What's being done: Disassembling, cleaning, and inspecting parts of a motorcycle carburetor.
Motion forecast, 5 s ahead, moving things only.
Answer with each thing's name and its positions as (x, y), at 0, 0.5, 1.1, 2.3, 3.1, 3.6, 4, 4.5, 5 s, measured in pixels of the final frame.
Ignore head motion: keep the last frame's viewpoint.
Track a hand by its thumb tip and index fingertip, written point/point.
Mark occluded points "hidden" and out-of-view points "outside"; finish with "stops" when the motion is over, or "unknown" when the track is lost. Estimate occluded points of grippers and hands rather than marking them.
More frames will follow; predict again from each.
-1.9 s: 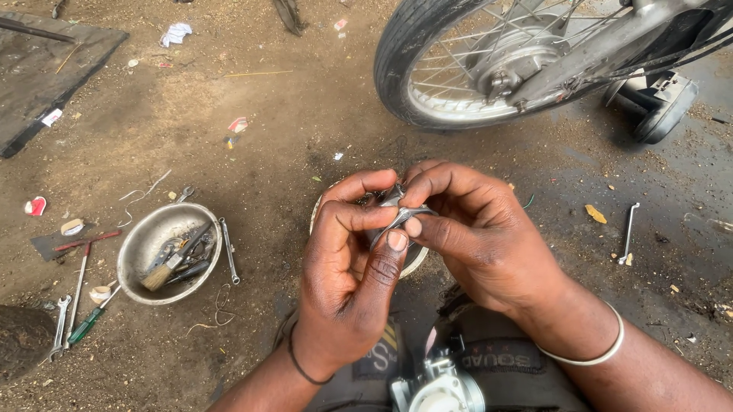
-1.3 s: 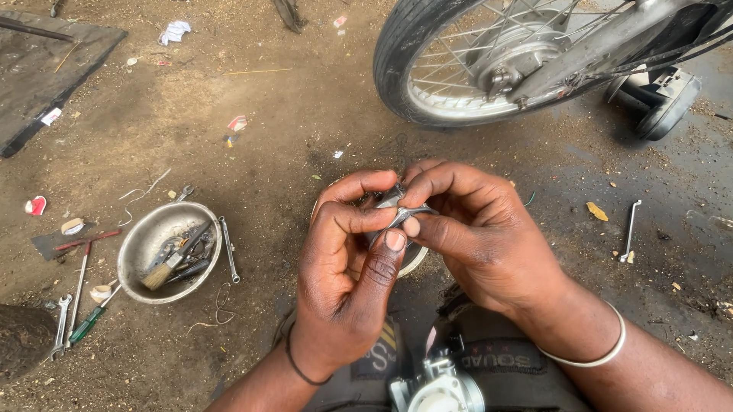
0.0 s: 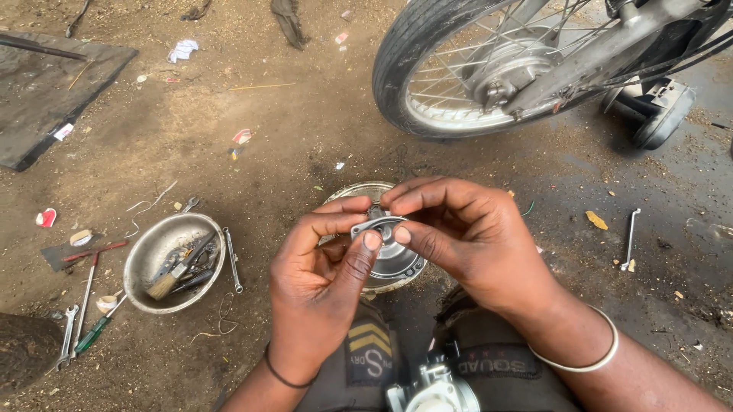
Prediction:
metal carburetor float bowl with black gasket: (380, 229) (377, 227) (379, 232) (378, 222) (375, 216) stops
left hand: (373, 245)/(363, 221) (368, 244)/(355, 224) (368, 246)/(362, 228) (379, 242)/(377, 225) (382, 240)/(380, 221) (380, 239)/(382, 221) (377, 239)/(376, 216) (377, 237)/(378, 218) (380, 237)/(381, 218)

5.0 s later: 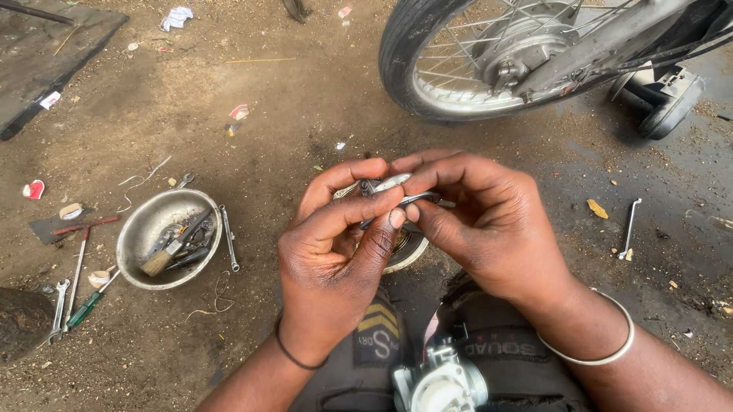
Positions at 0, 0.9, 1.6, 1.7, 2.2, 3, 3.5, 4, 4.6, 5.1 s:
metal carburetor float bowl with black gasket: (393, 192) (394, 192) (392, 191) (390, 190) (385, 194) (389, 197) (382, 202) stops
left hand: (395, 217)/(399, 196) (398, 216)/(401, 194) (390, 207)/(391, 180) (390, 206)/(389, 180) (387, 205)/(384, 185) (394, 211)/(388, 190) (390, 215)/(386, 195) (384, 216)/(379, 199) (378, 219)/(382, 195) (373, 211)/(379, 194)
right hand: (413, 213)/(407, 190) (413, 212)/(407, 191) (409, 197)/(419, 186) (410, 196)/(416, 185) (405, 197)/(413, 190) (412, 213)/(413, 194) (406, 219)/(406, 199) (406, 225)/(402, 203) (410, 219)/(404, 198) (406, 215)/(401, 198)

